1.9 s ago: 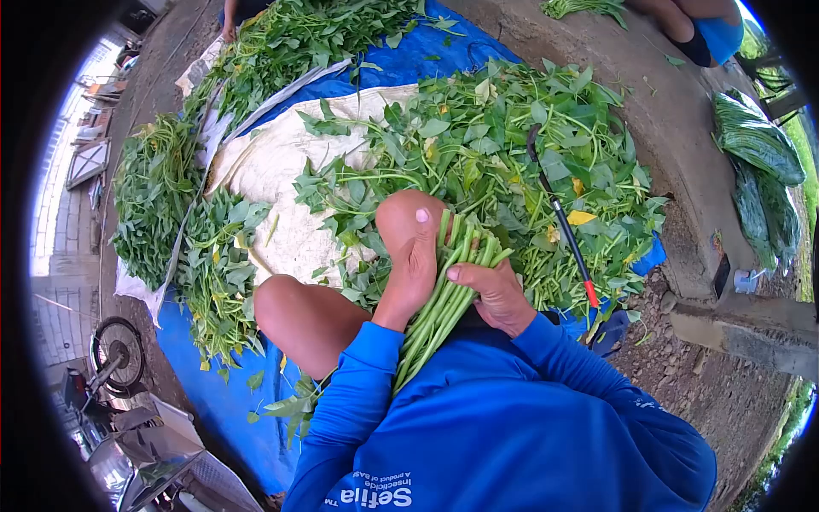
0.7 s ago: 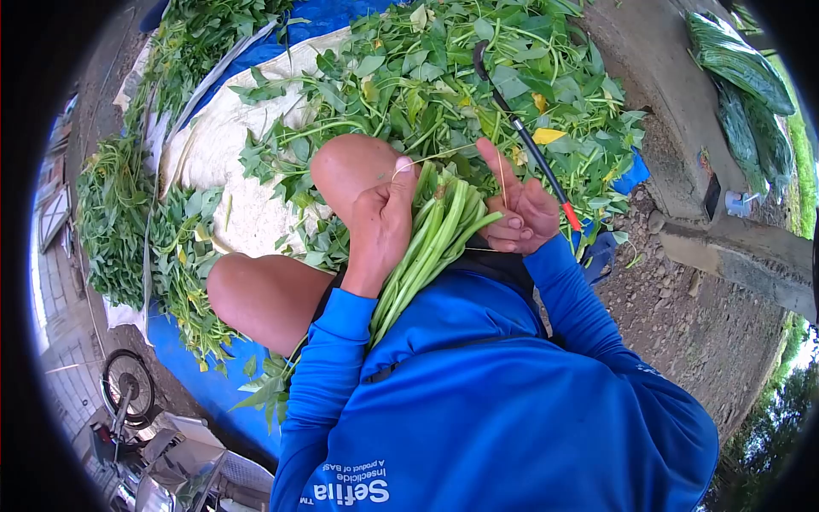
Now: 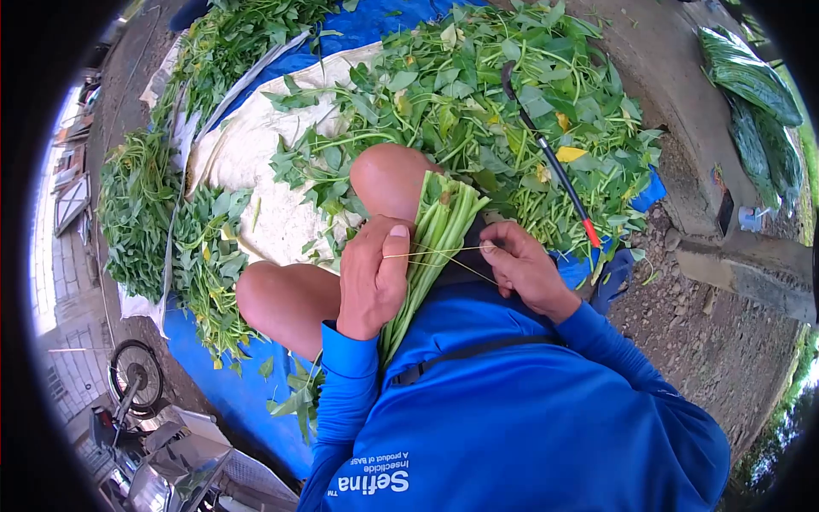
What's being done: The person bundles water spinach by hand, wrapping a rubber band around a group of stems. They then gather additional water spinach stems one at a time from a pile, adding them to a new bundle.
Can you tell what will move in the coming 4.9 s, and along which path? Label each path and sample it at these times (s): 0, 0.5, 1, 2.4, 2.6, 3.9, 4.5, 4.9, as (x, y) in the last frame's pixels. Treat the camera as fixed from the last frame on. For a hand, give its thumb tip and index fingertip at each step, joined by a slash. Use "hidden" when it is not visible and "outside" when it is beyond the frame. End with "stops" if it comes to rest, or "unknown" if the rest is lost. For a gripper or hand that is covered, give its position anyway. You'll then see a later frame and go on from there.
banded water spinach bundle: (422, 262) (445, 291) (409, 281) (341, 283) (331, 297) (293, 320) stops
yellow rubber band: (445, 253) (438, 285) (424, 247) (341, 241) (321, 246) (263, 290) (293, 308) (321, 315)
left hand: (399, 229)/(407, 234) (413, 231)/(420, 247) (433, 291)/(407, 245) (345, 276)/(354, 232) (359, 303)/(352, 255) (283, 346)/(310, 302) (298, 347)/(324, 302) (318, 345)/(323, 281)
right hand: (485, 242)/(483, 242) (462, 198)/(453, 227) (496, 163)/(481, 140) (311, 224)/(299, 197) (296, 226)/(291, 196) (304, 298)/(290, 285) (354, 314)/(346, 307) (367, 306)/(368, 296)

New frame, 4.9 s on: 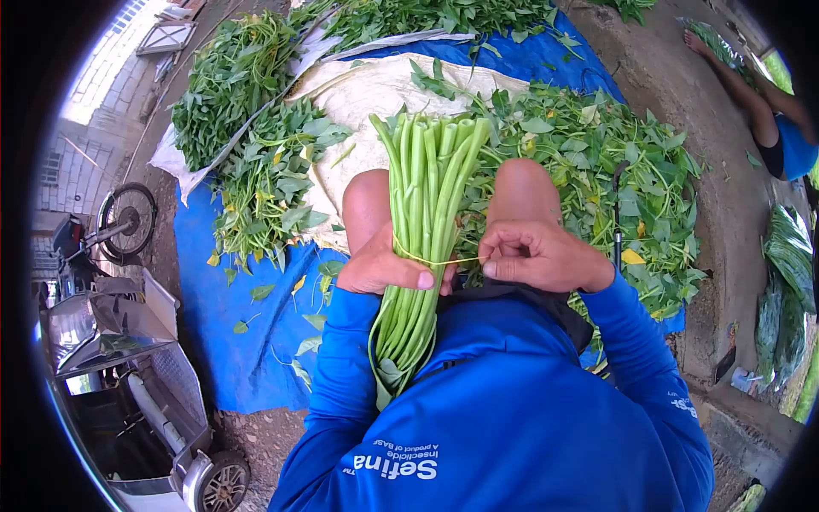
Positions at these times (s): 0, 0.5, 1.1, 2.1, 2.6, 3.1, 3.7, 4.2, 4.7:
banded water spinach bundle: (420, 250) (442, 261) (364, 289) outside outside outside outside (424, 6) outside
yellow rubber band: (433, 261) (454, 259) (365, 297) hidden outside outside outside outside outside
left hand: (436, 281)/(460, 234) (443, 254)/(467, 221) (337, 329)/(397, 297) unknown
right hand: (485, 274)/(484, 268) (457, 186)/(446, 155) (392, 250)/(353, 186) (297, 33)/outside (417, 94)/outside (380, 29)/outside (448, 31)/outside (462, 84)/outside (383, 58)/outside

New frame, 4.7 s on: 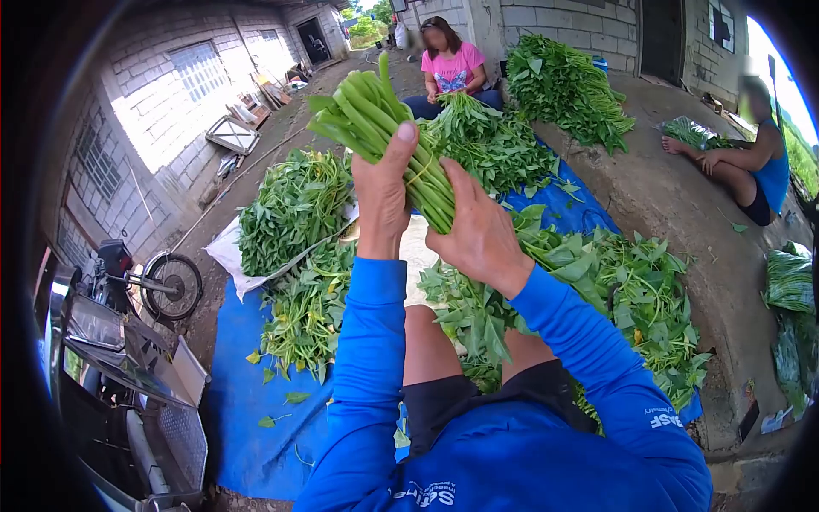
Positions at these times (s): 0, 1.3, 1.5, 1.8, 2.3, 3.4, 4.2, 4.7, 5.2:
banded water spinach bundle: (433, 189) (479, 256) (478, 259) (491, 265) (467, 205) (535, 229) (640, 177) (640, 177) hidden
yellow rubber band: (421, 170) (488, 215) (485, 216) (508, 218) (494, 177) (569, 178) hidden hidden hidden
left hand: (415, 130)/(406, 117) (503, 188)/(511, 153) (497, 190)/(507, 157) (528, 196)/(531, 168) (514, 112)/(508, 122) (576, 172)/(550, 147) (356, 384)/(356, 384) (413, 250)/(406, 248) (385, 305)/(391, 317)
right hand: (438, 229)/(452, 162) (512, 124)/(488, 105) (498, 109)/(501, 96) (484, 105)/(496, 81) (486, 234)/(513, 186) (550, 270)/(562, 222) (619, 279)/(616, 280) (529, 231)/(533, 230) (498, 306)/(499, 296)

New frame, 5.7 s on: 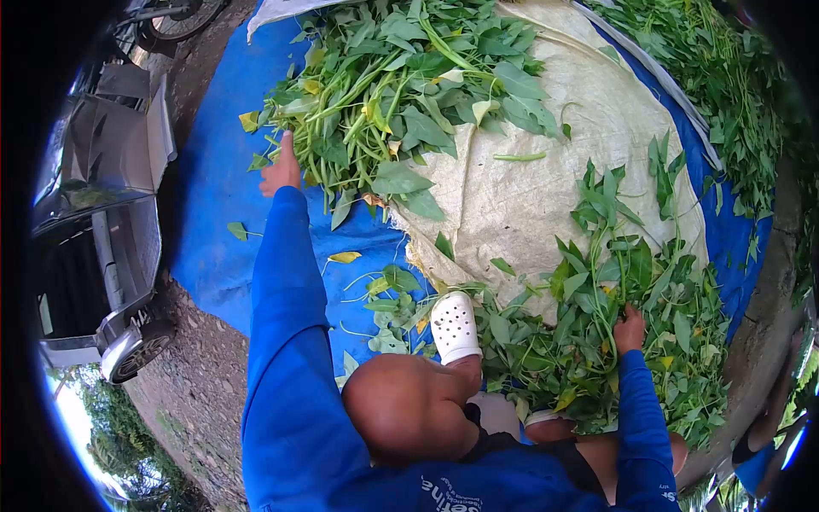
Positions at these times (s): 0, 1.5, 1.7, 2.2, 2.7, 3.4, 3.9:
armful of loose water spinach: (390, 96) (413, 108) (399, 112) (441, 141) (650, 310) (669, 388) (655, 338)
left hand: (289, 136)/(267, 177) (389, 111)/(353, 121) (390, 121)/(398, 140) (405, 158)/(408, 161) (662, 381)/(630, 341) (669, 470)/(685, 424) (669, 465)/(670, 417)
right hand: (621, 321)/(628, 304) (424, 150)/(454, 150) (419, 144)/(410, 160) (471, 215)/(449, 184) (623, 373)/(612, 348) (539, 455)/(549, 438) (660, 367)/(690, 358)

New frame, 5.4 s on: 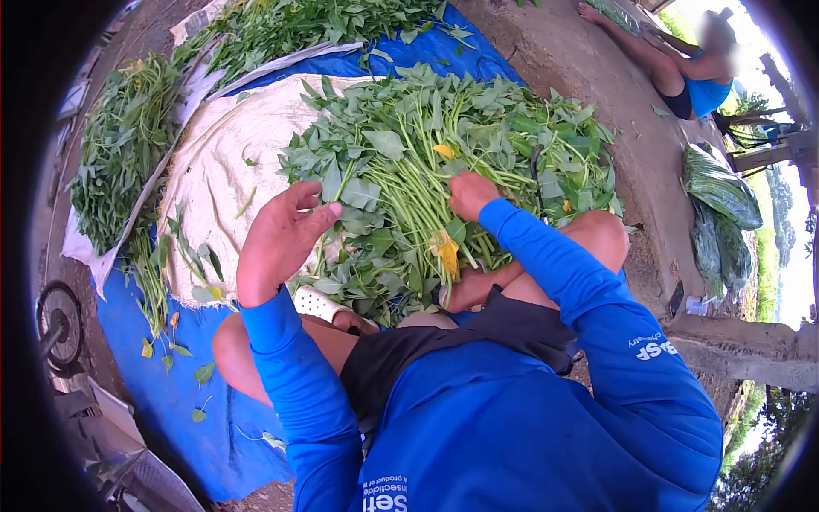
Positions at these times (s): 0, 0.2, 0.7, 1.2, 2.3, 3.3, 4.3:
water spinach stem growing into a small bunch: (448, 173) (442, 145) (388, 153) (368, 196) (337, 177) (204, 210) (238, 194)
long water spinach stem: hidden hidden hidden hidden (338, 203) (338, 203) (421, 162)
left hand: (337, 209)/(318, 189) (339, 202)/(323, 185) (401, 165)/(402, 160) (373, 192)/(376, 193) (330, 148)/(340, 146) (185, 173)/(202, 163) (234, 183)/(249, 185)
right hand: (455, 196)/(459, 192) (463, 164)/(465, 161) (426, 235)/(425, 217) (419, 166)/(408, 176) (403, 286)/(413, 296) (375, 307)/(364, 280) (445, 185)/(431, 187)

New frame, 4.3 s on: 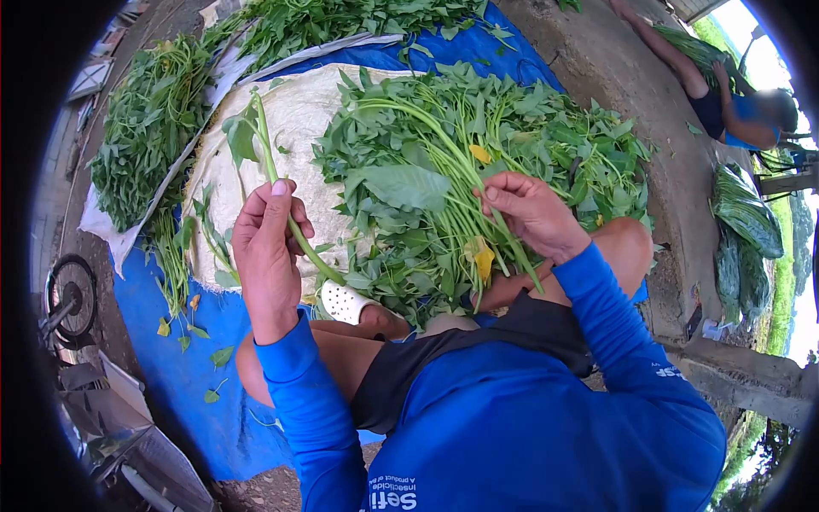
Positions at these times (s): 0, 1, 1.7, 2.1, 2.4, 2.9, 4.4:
water spinach stem growing into a small bunch: (280, 195) (452, 192) (451, 238) (429, 235) (425, 239) (396, 218) (401, 219)
long water spinach stem: (471, 173) (489, 203) (494, 203) (536, 166) (439, 225) (391, 199) (401, 221)
left hand: (277, 183)/(293, 185) (454, 199)/(461, 201) (445, 221)/(455, 212) (438, 234)/(434, 224) (430, 232)/(432, 234) (407, 215)/(410, 224) (395, 183)/(406, 206)
right hand: (495, 200)/(480, 199) (498, 219)/(492, 200) (497, 212)/(494, 205) (536, 183)/(538, 170) (450, 242)/(449, 234) (463, 221)/(463, 225) (465, 224)/(455, 220)

